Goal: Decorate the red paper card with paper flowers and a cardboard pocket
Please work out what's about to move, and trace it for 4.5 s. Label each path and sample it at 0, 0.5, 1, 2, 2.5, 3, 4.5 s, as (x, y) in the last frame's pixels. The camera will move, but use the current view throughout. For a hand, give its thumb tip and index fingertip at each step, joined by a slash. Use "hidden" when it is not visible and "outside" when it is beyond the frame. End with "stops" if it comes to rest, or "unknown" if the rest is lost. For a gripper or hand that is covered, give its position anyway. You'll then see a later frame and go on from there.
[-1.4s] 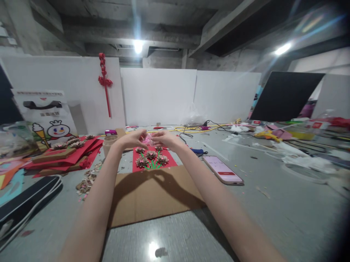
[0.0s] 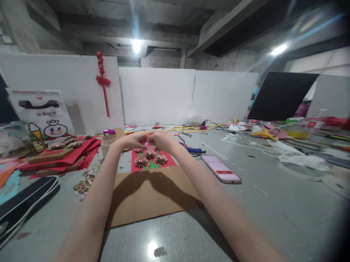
small plastic bag of pink clay: (149, 143) (148, 144) (149, 145) (118, 162) (117, 163) (117, 163) hidden
left hand: (146, 148)/(147, 145) (145, 148)/(143, 146) (145, 148)/(147, 146) (126, 161)/(124, 155) (136, 154)/(134, 151) unknown

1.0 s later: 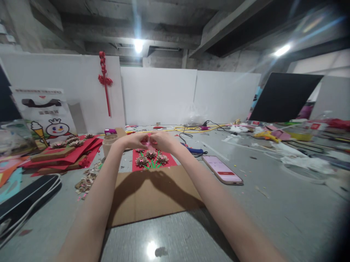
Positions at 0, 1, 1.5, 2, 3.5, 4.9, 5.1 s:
small plastic bag of pink clay: (150, 145) (120, 161) (119, 162) (119, 162) hidden hidden hidden
left hand: (146, 148)/(149, 146) (127, 160)/(125, 154) (138, 153)/(136, 151) unknown
right hand: (151, 143)/(150, 144) (158, 143)/(157, 143) unknown

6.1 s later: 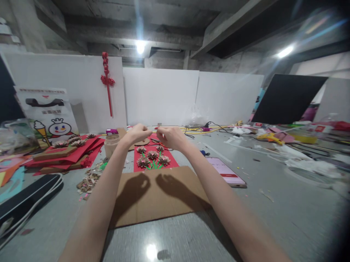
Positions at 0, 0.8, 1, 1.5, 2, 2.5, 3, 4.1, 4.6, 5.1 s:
left hand: (150, 134)/(147, 138) (154, 137)/(153, 141) (152, 139)/(151, 141) (157, 141)/(150, 141) (150, 137)/(154, 138) (153, 138)/(152, 140) (155, 142)/(153, 143) (153, 145)/(153, 149) (154, 140)/(152, 143) (153, 140)/(155, 141)

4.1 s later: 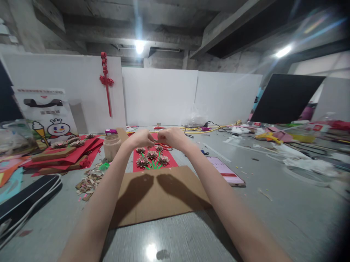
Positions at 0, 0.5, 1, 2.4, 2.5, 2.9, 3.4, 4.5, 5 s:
left hand: (152, 145)/(152, 149) (153, 140)/(151, 143) (152, 140)/(154, 141) (154, 147)/(149, 147) (152, 148)/(150, 147) (153, 149)/(150, 150) (150, 149)/(149, 149) (139, 165)/(137, 166) (138, 172)/(137, 174)
right hand: (160, 139)/(160, 141) (157, 140)/(161, 140) (160, 139)/(162, 140) (160, 140)/(161, 141) (162, 139)/(160, 141) (161, 140)/(160, 142) (161, 139)/(160, 141) (168, 137)/(169, 138) (168, 137)/(169, 139)

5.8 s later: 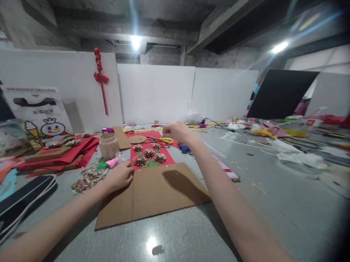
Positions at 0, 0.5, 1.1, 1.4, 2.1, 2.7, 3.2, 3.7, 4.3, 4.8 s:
left hand: (132, 173)/(135, 176) (133, 173)/(138, 175) (135, 175)/(136, 170) (134, 174)/(134, 167) (134, 174)/(132, 173) stops
right hand: (165, 135)/(165, 137) (165, 135)/(165, 137) (166, 135)/(164, 137) (165, 131)/(164, 133) (173, 164)/(169, 161) (175, 165)/(172, 167) stops

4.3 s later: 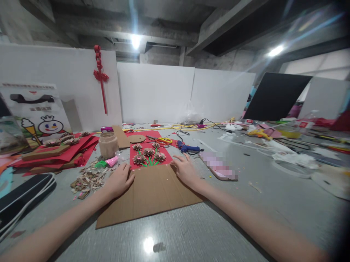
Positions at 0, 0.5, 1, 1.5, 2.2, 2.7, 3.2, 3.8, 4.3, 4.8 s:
small plastic bag of pink clay: (112, 162) (112, 162) (112, 162) (112, 162) (112, 162) (123, 161) (138, 161) (150, 186) (151, 189) (125, 159)
left hand: (133, 173)/(132, 173) (133, 173)/(132, 173) (125, 159)/(124, 151) unknown
right hand: (177, 165)/(170, 166) (176, 164)/(171, 166) (171, 165)/(167, 161) (167, 171)/(165, 170) (167, 169)/(167, 171) (167, 169)/(167, 171) (167, 157)/(163, 157) (150, 186)/(153, 186) (149, 183)/(149, 187) (153, 173)/(151, 174)

